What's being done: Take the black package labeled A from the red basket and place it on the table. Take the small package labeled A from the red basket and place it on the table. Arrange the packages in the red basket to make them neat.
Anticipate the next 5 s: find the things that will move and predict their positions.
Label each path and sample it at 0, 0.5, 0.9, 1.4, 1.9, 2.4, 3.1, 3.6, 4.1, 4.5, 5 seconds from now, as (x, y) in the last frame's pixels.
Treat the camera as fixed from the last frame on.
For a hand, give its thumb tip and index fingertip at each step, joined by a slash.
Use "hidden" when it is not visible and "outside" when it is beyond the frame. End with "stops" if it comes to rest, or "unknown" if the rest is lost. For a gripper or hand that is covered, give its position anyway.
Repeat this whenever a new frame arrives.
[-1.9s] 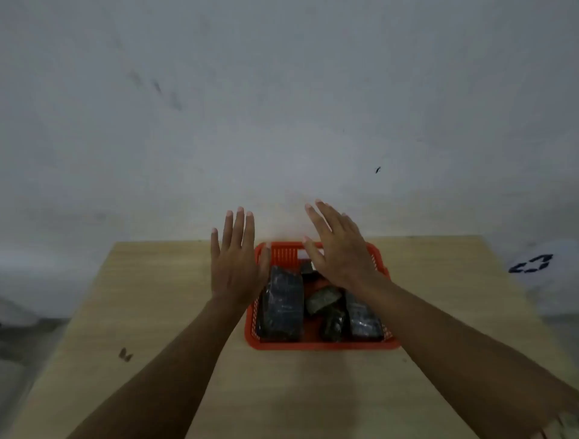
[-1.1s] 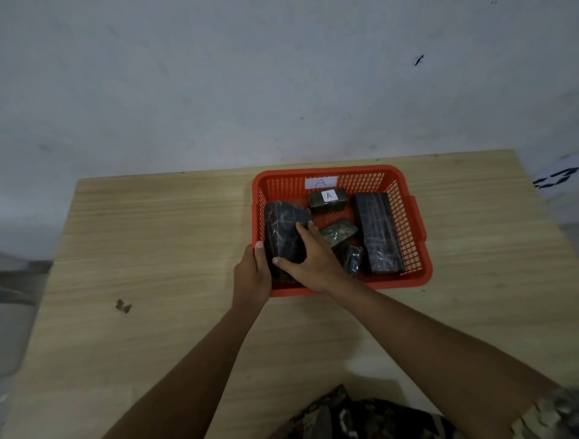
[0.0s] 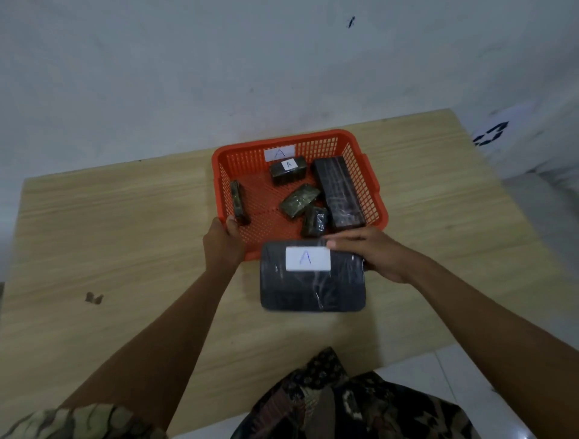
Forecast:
wide flat black package labeled A: (312, 276) (317, 291) stops
small olive-brown package labeled A: (239, 202) (239, 202) (239, 202) (239, 201) (263, 209) (306, 244) (374, 269) (369, 267) stops
long black package labeled A: (338, 192) (338, 192) (338, 192) (338, 192) (338, 192) (338, 192) (338, 192) (338, 192) (340, 184) (338, 183) (339, 177)
left hand: (229, 215)/(230, 225) (229, 216)/(231, 228) (227, 214)/(233, 230) (226, 214)/(233, 225) (226, 215)/(233, 228) (227, 215)/(231, 228) (230, 216)/(228, 228) (232, 218)/(230, 225) (227, 187)/(223, 191) (223, 189)/(226, 199) (225, 187)/(229, 198)
right hand: (328, 244)/(321, 239) (324, 265)/(328, 254) (285, 217)/(288, 210) (245, 215)/(238, 201) (267, 211)/(267, 194) (309, 242)/(301, 229) (378, 273)/(380, 262) (390, 245)/(391, 238) (329, 200)/(335, 190) (325, 202)/(341, 177) (328, 208)/(321, 186)

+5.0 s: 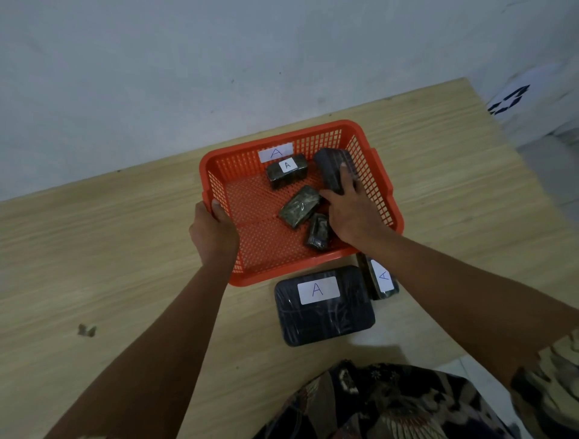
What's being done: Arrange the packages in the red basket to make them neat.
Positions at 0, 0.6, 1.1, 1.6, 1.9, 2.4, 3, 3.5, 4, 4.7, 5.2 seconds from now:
long black package labeled A: (340, 179) (341, 180) (344, 189) (341, 184) (334, 180) (325, 178) stops
small olive-green package labeled A: (299, 206) (299, 206) (299, 206) (299, 206) (299, 206) (296, 211) (289, 189) (307, 192) (297, 197) (295, 203) (288, 197)
right hand: (330, 210)/(321, 186) (346, 183)/(357, 150) (340, 194)/(343, 166) (326, 200)/(348, 163) (324, 194)/(341, 165) (291, 217)/(294, 192) (286, 207)/(273, 193) (309, 186)/(310, 170) (303, 210)/(298, 186) (285, 213)/(288, 188) (294, 202)/(292, 199)

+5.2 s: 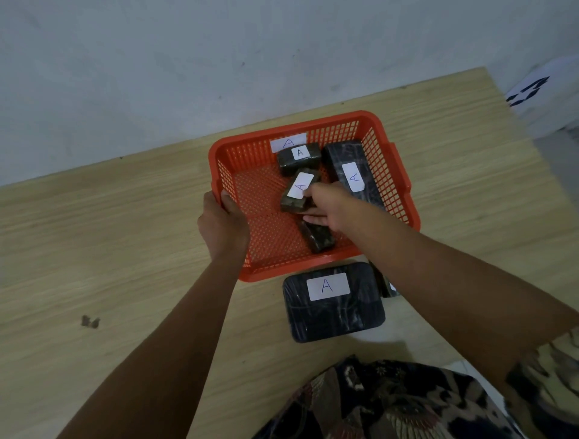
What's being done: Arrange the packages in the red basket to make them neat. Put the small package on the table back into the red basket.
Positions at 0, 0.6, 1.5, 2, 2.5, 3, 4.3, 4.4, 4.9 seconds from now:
small olive-brown package labeled A: (387, 286) (387, 286) (387, 286) (387, 286) (387, 286) (387, 286) (397, 287) (398, 297) (392, 259)
small olive-green package labeled A: (299, 189) (307, 185) (309, 180) stops
small black package labeled A: (318, 235) (318, 235) (317, 234) (315, 213) (315, 208) (315, 206) (322, 211) stops
left hand: (221, 193)/(226, 203) (220, 193)/(226, 203) (220, 191)/(224, 201) (220, 192)/(223, 203) (221, 191)/(223, 200) (222, 193)/(220, 195) (303, 266)/(290, 267) stops
right hand: (305, 195)/(303, 191) (304, 198)/(307, 198) (298, 207)/(293, 200) (318, 218)/(307, 203) (328, 220)/(325, 203) (326, 220)/(322, 197) (380, 283)/(401, 244) (379, 293)/(387, 255) (369, 247)/(366, 246)

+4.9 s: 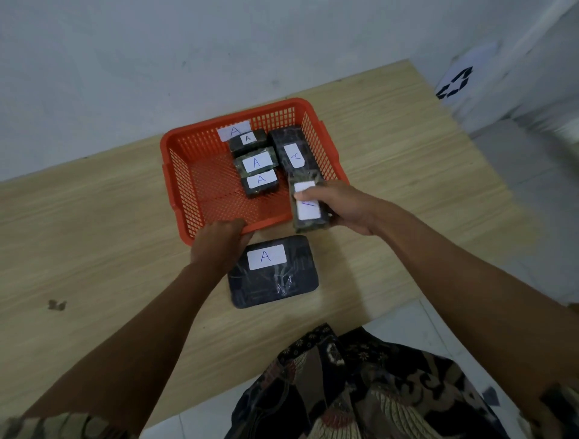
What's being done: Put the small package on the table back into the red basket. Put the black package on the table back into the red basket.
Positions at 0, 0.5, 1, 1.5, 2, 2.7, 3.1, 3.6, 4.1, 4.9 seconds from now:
wide flat black package labeled A: (273, 272) (273, 272) (273, 272) (273, 272) (269, 271) (275, 266) (229, 170) (211, 179) stops
small olive-brown package labeled A: (308, 200) (275, 190) (268, 206) (268, 208) (261, 207) stops
left hand: (252, 230)/(240, 235) (252, 228)/(242, 232) (251, 229)/(244, 229) (256, 234)/(250, 227) (186, 199)/(158, 179) (185, 205)/(188, 217) stops
right hand: (296, 199)/(296, 201) (272, 191)/(283, 174) (271, 201)/(272, 193) (272, 191)/(270, 187) (270, 277)/(264, 234) (268, 256)/(275, 227) (239, 153)/(248, 157) (227, 169)/(232, 165) (233, 172)/(235, 169) (212, 211)/(208, 177)

